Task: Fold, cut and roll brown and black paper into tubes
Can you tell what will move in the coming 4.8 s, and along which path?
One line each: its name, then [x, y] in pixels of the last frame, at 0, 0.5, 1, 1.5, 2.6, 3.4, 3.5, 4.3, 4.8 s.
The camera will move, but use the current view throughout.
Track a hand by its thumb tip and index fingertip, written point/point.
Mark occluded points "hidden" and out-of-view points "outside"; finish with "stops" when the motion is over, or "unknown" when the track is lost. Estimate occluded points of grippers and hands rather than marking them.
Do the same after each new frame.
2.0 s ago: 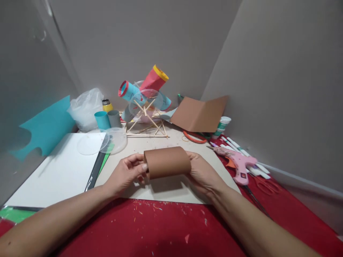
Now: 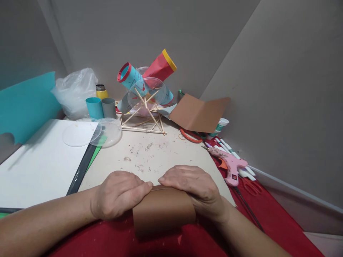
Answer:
small brown paper strip: [163, 210] [161, 193] [166, 162] [159, 160] [162, 165] [158, 168] [158, 167] [155, 162] [157, 162]
left hand: [141, 197]/[167, 186] [137, 190]/[157, 182] [137, 171]/[151, 161] [151, 163]/[154, 164] [155, 171]/[156, 173] [152, 171]/[156, 170] [151, 171]/[155, 170] [147, 163]/[150, 165] [148, 164]/[151, 167]
right hand: [170, 190]/[157, 185] [175, 156]/[176, 182] [176, 161]/[178, 176] [169, 165]/[163, 171] [173, 159]/[176, 168] [168, 160]/[176, 172] [168, 160]/[176, 172] [168, 160]/[172, 176] [164, 168]/[159, 167]

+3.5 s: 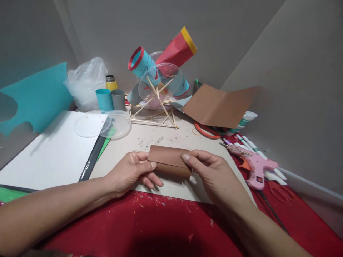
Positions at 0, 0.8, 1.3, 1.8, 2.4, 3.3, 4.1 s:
small brown paper strip: [169, 161] [166, 156] [169, 156] [167, 156] [169, 152] [156, 146] [153, 156]
pink hot glue gun: [255, 165] [255, 165] [255, 165] [255, 165] [255, 165] [255, 165] [266, 158]
left hand: [162, 165]/[165, 164] [158, 156]/[161, 159] [158, 157]/[162, 161] [161, 160]/[164, 161] [157, 168]/[159, 176] [152, 154]/[151, 157] [152, 158]/[153, 157]
right hand: [181, 154]/[190, 168] [181, 155]/[185, 172] [177, 162]/[171, 161] [175, 163]/[169, 161] [178, 167]/[170, 158] [254, 152]/[248, 155] [261, 166]/[280, 151]

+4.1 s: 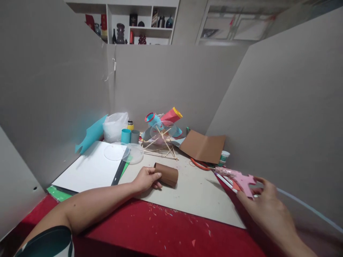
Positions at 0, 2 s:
small brown paper strip: [166, 174] [169, 165]

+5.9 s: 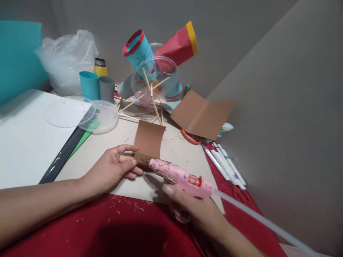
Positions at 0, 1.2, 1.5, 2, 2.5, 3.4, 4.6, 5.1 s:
small brown paper strip: [149, 143] [151, 145] [151, 145] [151, 149] [150, 150] [163, 155] [132, 174] [132, 173]
pink hot glue gun: [181, 181] hidden [261, 165] [259, 182] [268, 206] stops
large creased brown paper sheet: [202, 116] [202, 116] [202, 116] [202, 116] [202, 116] [202, 116] [200, 112] [224, 107]
left hand: [141, 159]/[138, 150] [139, 158]/[135, 146] [140, 158]/[136, 147] [142, 163]/[136, 159] [142, 173]/[143, 169] [138, 154]/[139, 149] [133, 154]/[136, 143] [132, 146]/[138, 148]
right hand: [161, 185]/[156, 191] [212, 174]/[201, 159] [216, 174]/[208, 159] [228, 185]/[223, 174] [227, 195]/[225, 177] [184, 189]/[167, 179] [220, 106]/[231, 102] [258, 94]/[254, 89]

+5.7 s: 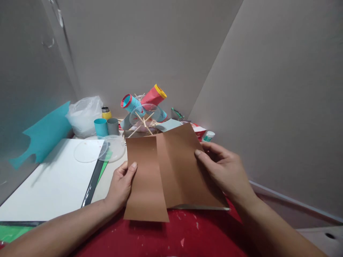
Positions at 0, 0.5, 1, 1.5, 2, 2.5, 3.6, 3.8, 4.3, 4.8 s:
small brown paper strip: [145, 178] [144, 175] [147, 184] [146, 191] [148, 188] [149, 188] [158, 178] [157, 178] [164, 177] [175, 169]
large creased brown paper sheet: [180, 168] [175, 170] [173, 185] [175, 196] [175, 195] [175, 195] [187, 196] [185, 196] [197, 205] [202, 195]
left hand: [139, 164]/[141, 167] [139, 162]/[136, 169] [143, 169]/[146, 168] [148, 177]/[147, 182] [148, 178]/[147, 182] [147, 178]/[147, 183] [154, 179]/[155, 169] [154, 179]/[154, 172] [154, 180]/[153, 179] [156, 185]/[151, 202]
right hand: [195, 151]/[191, 147] [187, 154]/[186, 151] [195, 155]/[206, 131] [160, 157]/[164, 161] [161, 158]/[173, 159] [159, 153]/[161, 148] [164, 141]/[174, 145] [167, 151]/[171, 150] [176, 152]/[179, 151] [196, 148]/[199, 146]

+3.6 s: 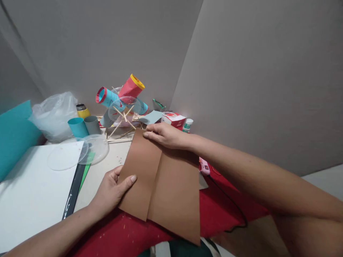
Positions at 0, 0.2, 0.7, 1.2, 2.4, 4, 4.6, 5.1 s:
small brown paper strip: [141, 174] [141, 174] [147, 172] [157, 163] [151, 159] [149, 176] [128, 173] [128, 171]
large creased brown paper sheet: [170, 187] [169, 187] [179, 194] [183, 184] [174, 187] [178, 185] [156, 169] [154, 168]
left hand: [137, 176]/[139, 165] [137, 176]/[139, 168] [137, 178]/[137, 176] [139, 183]/[136, 201] [130, 173]/[136, 178] [131, 170]/[136, 163] [132, 171]/[131, 167] [131, 171]/[130, 164]
right hand: [144, 135]/[155, 139] [148, 145]/[153, 144] [157, 145]/[160, 143] [175, 138]/[178, 135] [170, 137]/[171, 136] [155, 144]/[158, 146] [176, 133]/[180, 137] [205, 162]/[216, 171]

